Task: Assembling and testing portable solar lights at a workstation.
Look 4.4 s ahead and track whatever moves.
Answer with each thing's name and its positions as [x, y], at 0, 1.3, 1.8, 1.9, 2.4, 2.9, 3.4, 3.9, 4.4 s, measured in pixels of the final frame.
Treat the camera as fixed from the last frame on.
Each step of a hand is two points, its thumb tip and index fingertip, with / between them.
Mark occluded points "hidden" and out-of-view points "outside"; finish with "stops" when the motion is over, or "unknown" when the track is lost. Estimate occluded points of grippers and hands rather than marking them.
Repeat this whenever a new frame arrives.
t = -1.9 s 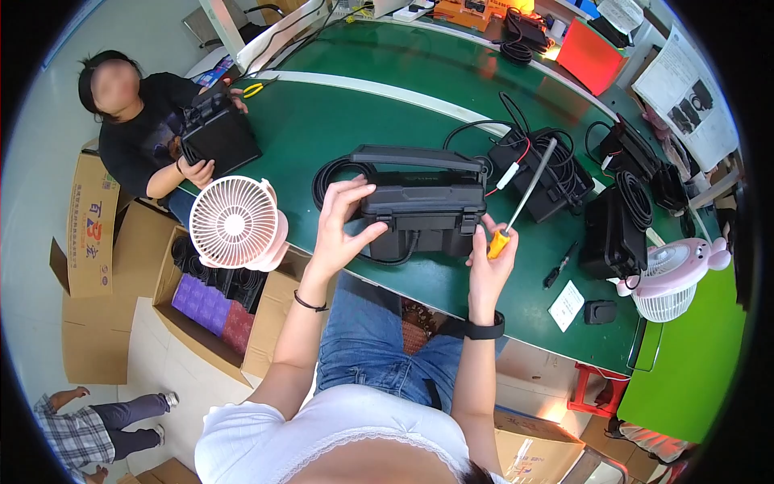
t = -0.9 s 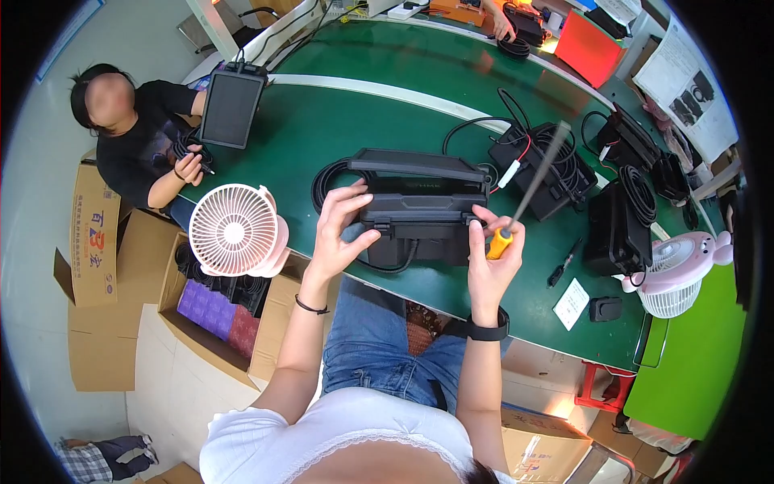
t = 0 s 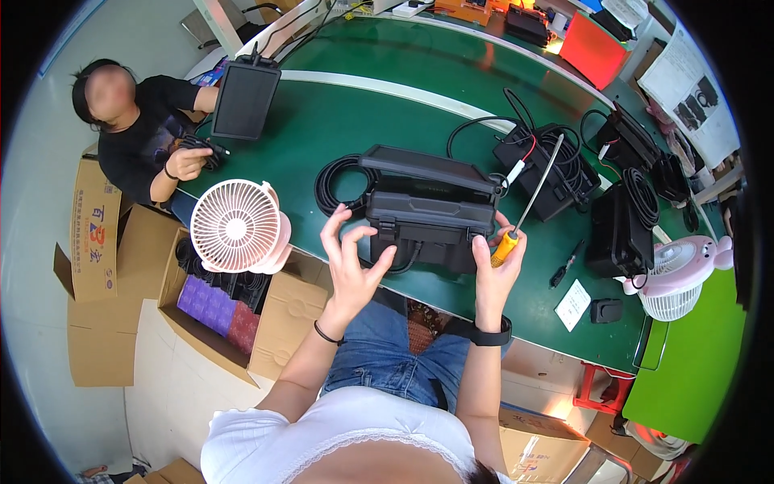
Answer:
yellow-handled screwdriver: [515, 231] [504, 226] [500, 227] [502, 228] [510, 254] [465, 302] [463, 298] [460, 294] [451, 297]
black solar light box: [431, 218] [427, 213] [424, 212] [427, 210] [425, 199] [423, 201] [426, 192] stops
left hand: [394, 247]/[370, 230] [395, 231]/[356, 179] [393, 234]/[353, 187] [398, 230]/[362, 184] [441, 210]/[444, 165] [432, 183]/[439, 164] [438, 173]/[440, 157] stops
right hand: [472, 237]/[500, 227] [472, 229]/[493, 228] [468, 228]/[486, 236] [470, 229]/[489, 237] [496, 266]/[509, 252] [464, 315]/[473, 300] unknown

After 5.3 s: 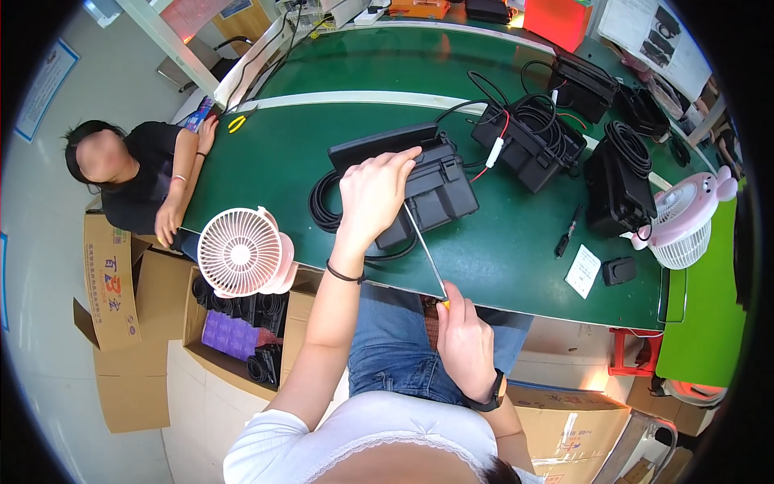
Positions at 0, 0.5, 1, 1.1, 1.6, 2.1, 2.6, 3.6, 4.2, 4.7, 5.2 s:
yellow-handled screwdriver: [443, 293] [441, 285] [485, 313] [528, 276] [515, 259] [552, 171] [538, 205] [532, 269] [525, 273] [526, 257] [522, 237]
black solar light box: [409, 184] [404, 186] [396, 204] [402, 210] [406, 246] [323, 135] [229, 147] stops
black solar light box: [530, 145] [530, 145] [530, 145] [530, 145] [530, 145] [525, 141] [499, 173] [467, 241] [462, 238] [458, 235] [450, 220]
coiled black cable: [538, 125] [538, 125] [538, 125] [538, 125] [538, 125] [538, 125] [506, 154] [451, 198] [334, 180] stops
left hand: [412, 163]/[413, 152] [409, 171]/[412, 155] [379, 200]/[381, 183] [390, 232]/[384, 206] [406, 295]/[418, 282] [345, 167]/[339, 128] [362, 175]/[349, 146] [402, 185]/[393, 180] [395, 295]/[406, 276] [416, 295]/[435, 288] [389, 231]/[382, 220]
right hand: [440, 307]/[450, 284] [440, 305]/[449, 282] [474, 325]/[473, 313] [493, 287]/[507, 281] [477, 250]/[501, 255] [532, 170]/[549, 176] [499, 211]/[527, 213] [502, 278]/[520, 273] [501, 291]/[515, 269] [500, 272]/[512, 252] [495, 255]/[509, 232]

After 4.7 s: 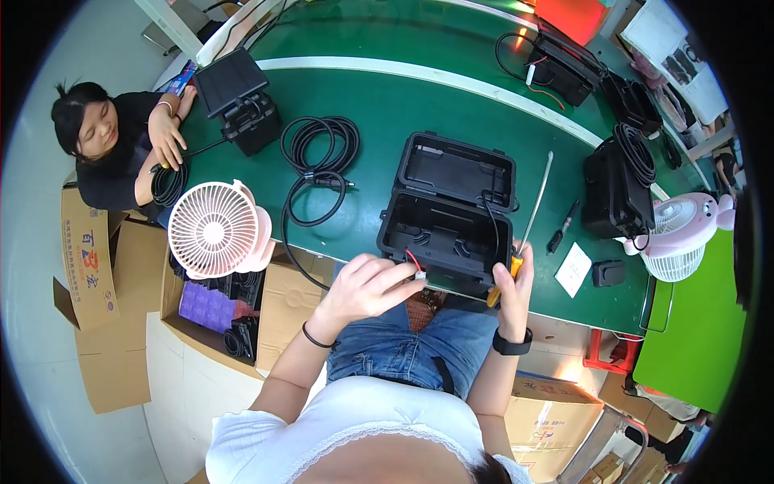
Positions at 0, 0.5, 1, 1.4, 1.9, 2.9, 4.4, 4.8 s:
yellow-handled screwdriver: [520, 250] [517, 229] [511, 259] [515, 184] [542, 217] [531, 224] [522, 246] [510, 210]
black solar light box: [450, 220] [443, 206] [426, 225] [426, 226] [433, 212] [433, 203] [434, 203] [435, 191]
left hand: [401, 282]/[422, 277] [376, 213]/[369, 201] [453, 304]/[459, 257] [423, 290]/[434, 279] [444, 267]/[452, 232] [399, 235]/[370, 215] [392, 225]/[377, 217] [398, 199]/[356, 140]
right hand: [492, 264]/[505, 242] [488, 246]/[503, 221] [500, 275]/[504, 256] [493, 188]/[508, 192] [512, 207]/[532, 216] [499, 213]/[519, 224] [483, 237]/[509, 244] [479, 211]/[501, 209]

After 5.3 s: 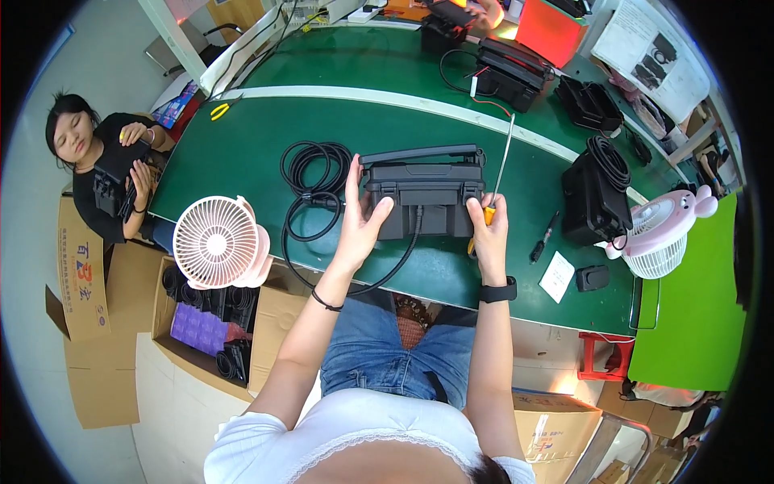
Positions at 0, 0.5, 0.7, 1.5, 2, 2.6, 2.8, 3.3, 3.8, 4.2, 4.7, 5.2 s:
yellow-handled screwdriver: [492, 203] [495, 227] [488, 248] [449, 246] [440, 255] [431, 274] [429, 269] [432, 280] [528, 262] [522, 269] [518, 250] [510, 244]
black solar light box: [422, 196] [419, 176] [416, 174] [413, 171] [416, 169] [417, 174] [419, 173] [418, 175] [432, 229] [423, 258] [411, 243] [333, 120]
left hand: [392, 200]/[354, 156] [432, 182]/[433, 133] [426, 162]/[415, 127] [384, 145]/[385, 127] [383, 152]/[388, 128] [383, 164]/[391, 132] [384, 163]/[392, 131] [382, 168]/[395, 135] [410, 259]/[424, 251] [398, 303]/[352, 208] [394, 290]/[333, 213] [317, 119]/[271, 122]
right hand: [467, 200]/[482, 206] [481, 222]/[491, 214] [481, 257]/[478, 243] [448, 265]/[455, 241] [436, 272]/[445, 248] [432, 287]/[434, 267] [426, 282]/[431, 262] [429, 285]/[425, 270] [514, 250]/[522, 256] [492, 258]/[511, 265] [496, 239]/[509, 237] [493, 237]/[496, 236]

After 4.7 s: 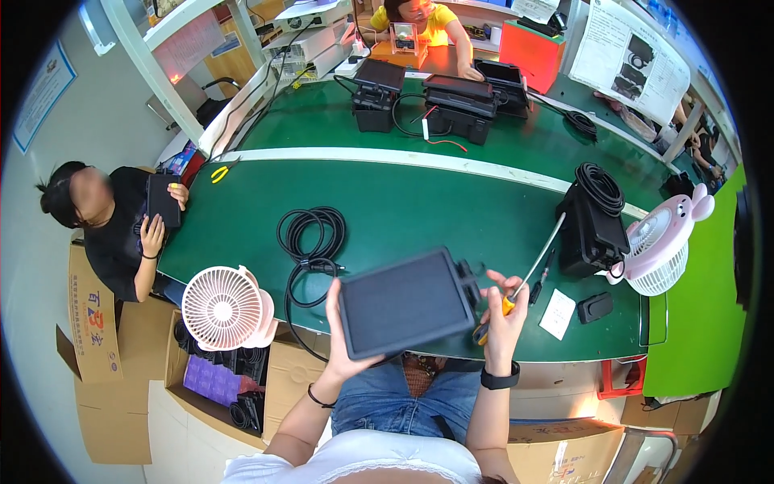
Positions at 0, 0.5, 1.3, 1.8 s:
yellow-handled screwdriver: [514, 295] [507, 289] [479, 271] [488, 272]
black solar light box: [405, 304] [326, 183] [308, 143] [308, 143]
left hand: [393, 346]/[330, 278] [310, 184]/[268, 187] [326, 162]/[312, 158] [380, 116]/[378, 105]
right hand: [492, 287]/[504, 284] [489, 285]/[493, 283] [473, 274]/[476, 267] [479, 274]/[483, 265]

